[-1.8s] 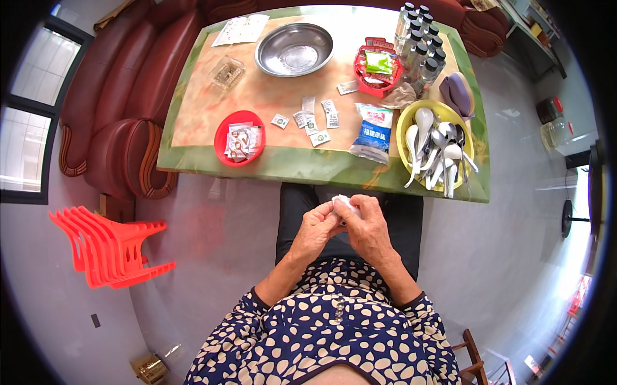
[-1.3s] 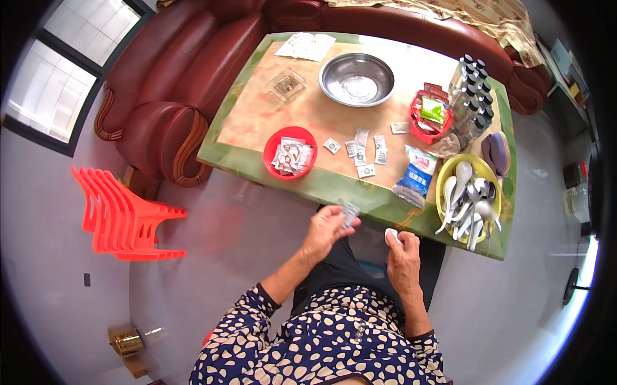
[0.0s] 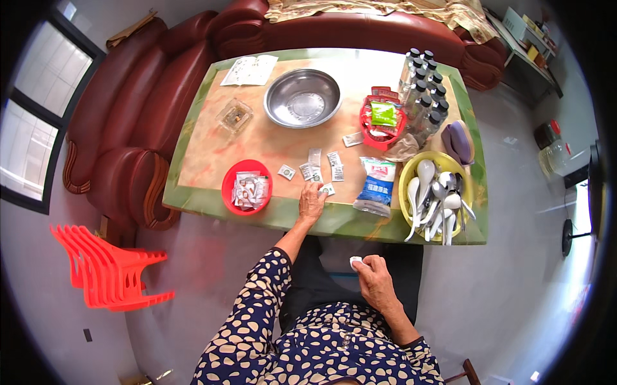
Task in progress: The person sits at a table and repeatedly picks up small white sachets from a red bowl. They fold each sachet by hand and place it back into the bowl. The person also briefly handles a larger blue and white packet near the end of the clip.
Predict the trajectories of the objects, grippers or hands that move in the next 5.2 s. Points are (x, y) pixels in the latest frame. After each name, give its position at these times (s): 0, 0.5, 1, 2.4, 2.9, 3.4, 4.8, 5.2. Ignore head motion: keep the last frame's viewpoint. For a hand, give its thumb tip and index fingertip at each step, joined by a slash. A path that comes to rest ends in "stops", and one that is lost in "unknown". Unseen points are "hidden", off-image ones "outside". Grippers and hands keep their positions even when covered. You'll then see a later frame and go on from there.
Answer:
folded white tissue: (355, 261) (357, 259) (370, 242) (347, 271) (351, 264) (357, 259) (366, 251) (368, 249)
small white sachet: (327, 190) (333, 207) (369, 258) (354, 261) (356, 257) (358, 255) (367, 265) (367, 263)
left hand: (325, 193)/(321, 186) (334, 213)/(330, 205) (361, 259)/(370, 247) (339, 250)/(348, 238) (338, 247)/(351, 236) (338, 246)/(351, 236) (352, 264)/(364, 250) (348, 260)/(359, 244)
right hand: (362, 274)/(355, 263) (362, 271)/(358, 260) (366, 259)/(370, 242) (350, 286)/(344, 272) (348, 279)/(344, 263) (351, 274)/(352, 256) (360, 271)/(362, 251) (367, 271)/(369, 251)

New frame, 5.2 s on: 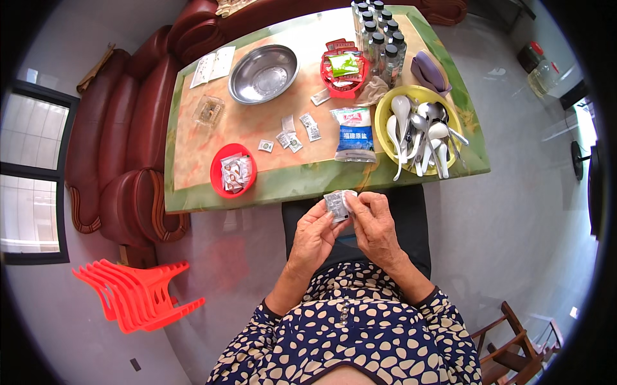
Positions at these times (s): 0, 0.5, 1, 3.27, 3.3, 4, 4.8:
folded white tissue: (349, 195) (346, 218) (341, 207) (344, 199) (340, 205) (340, 198) (335, 212)
left hand: (331, 212)/(341, 194) (333, 213)/(342, 196) (332, 222)/(341, 200) (339, 223)/(344, 198) (338, 223)/(344, 197) stops
right hand: (356, 219)/(349, 196) (351, 235)/(343, 217) (343, 225)/(334, 207) (349, 222)/(338, 203) (347, 224)/(335, 205) (350, 220)/(340, 200) (342, 226)/(325, 212)

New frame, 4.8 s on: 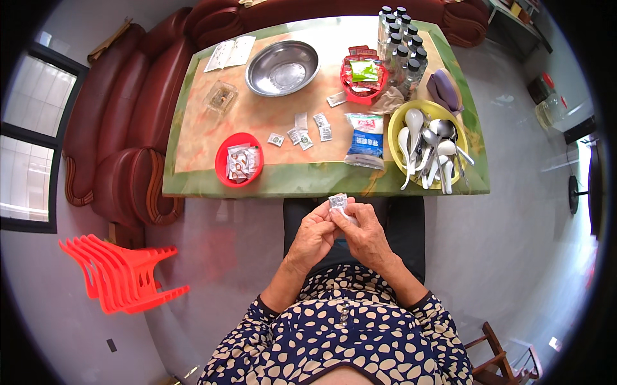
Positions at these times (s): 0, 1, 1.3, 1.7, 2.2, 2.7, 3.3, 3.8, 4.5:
folded white tissue: (342, 213) (341, 229) (343, 228) (353, 227) (352, 225) (358, 209) (355, 188) (351, 195) (352, 215)
small white sachet: (337, 203) (232, 164) (228, 163) (223, 161) stops
small white sachet: (294, 136) (294, 136) (294, 136) (294, 136) (296, 138) (294, 149) (347, 193) stops
left hand: (340, 222)/(347, 197) (230, 165)/(226, 163) (238, 156)/(227, 152) (303, 140)/(293, 137) (301, 147)/(288, 143) (306, 151)/(307, 149) (349, 208)/(356, 186) (350, 214)/(355, 186) (343, 215)/(346, 185)
right hand: (347, 228)/(333, 211) (351, 236)/(341, 231) (352, 237)/(343, 231) (360, 235)/(354, 229) (360, 236)/(353, 229) (366, 220)/(360, 211) (353, 206)/(350, 186) (351, 215)/(344, 196) (353, 231)/(346, 211)

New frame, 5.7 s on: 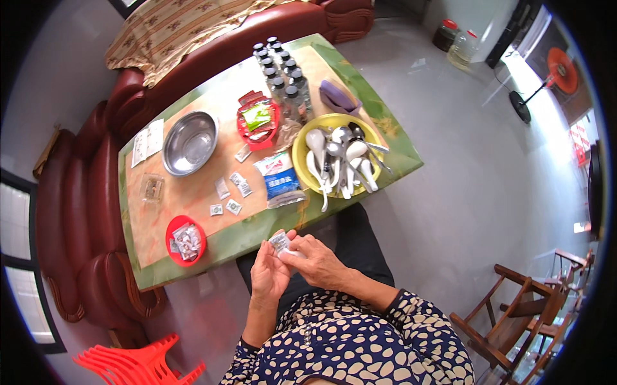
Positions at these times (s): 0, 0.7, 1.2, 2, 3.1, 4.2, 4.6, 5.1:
folded white tissue: (287, 252) (286, 230) (298, 242) (270, 255) (280, 249) (283, 247) (279, 243) (287, 251)
small white sachet: (280, 242) (284, 245) (283, 241) hidden (271, 260) (270, 249) stops
left hand: (262, 242)/(282, 231) (267, 241)/(286, 232) (261, 242)/(279, 231) (253, 240)/(281, 227) (244, 242)/(273, 222) (264, 246)/(273, 236) (269, 250)/(280, 239) (264, 248)/(275, 237)
right hand: (295, 266)/(282, 254) (290, 250)/(284, 230) (312, 250)/(299, 243) (282, 270)/(265, 259) (286, 269)/(276, 249) (289, 260)/(277, 246) (288, 261)/(273, 244) (299, 261)/(283, 251)

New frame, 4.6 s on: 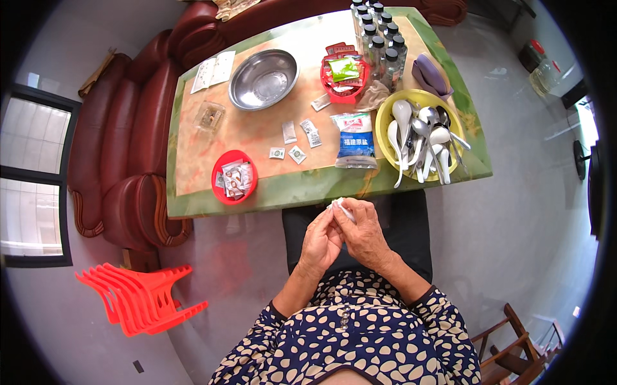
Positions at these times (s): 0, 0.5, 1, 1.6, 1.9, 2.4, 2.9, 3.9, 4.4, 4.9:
folded white tissue: (341, 206) (347, 217) (337, 206) (338, 209) (328, 228) (334, 239) (334, 239) (344, 184) (346, 193) (353, 192)
small white sachet: (334, 205) (333, 210) (340, 221) (330, 219) (317, 215) (212, 189) (220, 181) stops
small white sachet: (297, 154) (297, 154) (297, 154) (297, 154) (297, 154) (297, 154) (297, 154) (333, 182) (339, 196) (353, 209)
left hand: (327, 210)/(342, 202) (322, 207)/(336, 198) (329, 215)/(341, 206) (325, 214)/(337, 204) (320, 212)/(327, 202) (215, 187)/(211, 190) (269, 166)/(266, 167) (333, 188)/(340, 181) (339, 201)/(342, 185) (344, 213)/(353, 197)
right hand: (344, 228)/(335, 206) (355, 232)/(343, 216) (346, 214)/(345, 205) (350, 222)/(339, 210) (339, 237)/(327, 230) (343, 246)/(337, 242) (344, 246)/(336, 241) (353, 199)/(346, 182) (347, 210)/(342, 194) (352, 213)/(352, 194)

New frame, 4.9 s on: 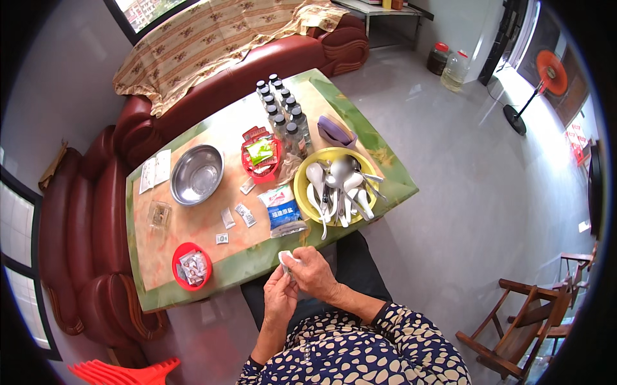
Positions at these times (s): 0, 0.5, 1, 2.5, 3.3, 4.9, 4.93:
folded white tissue: (285, 255) (289, 259) (297, 250) (285, 264) (286, 279) (273, 271) (274, 267)
small white sachet: (286, 268) (290, 275) (281, 267) (275, 272) (270, 269) (270, 281) (272, 280)
left hand: (286, 273)/(289, 259) (292, 279)/(294, 263) (284, 273)/(284, 254) (276, 277)/(279, 262) (272, 276)/(275, 260) (259, 273)/(283, 261) (260, 273)/(283, 261)
right hand: (291, 271)/(285, 257) (295, 274)/(288, 258) (308, 265)/(298, 248) (298, 278)/(283, 264) (295, 291)/(280, 279) (282, 286)/(271, 270) (282, 286)/(271, 270)

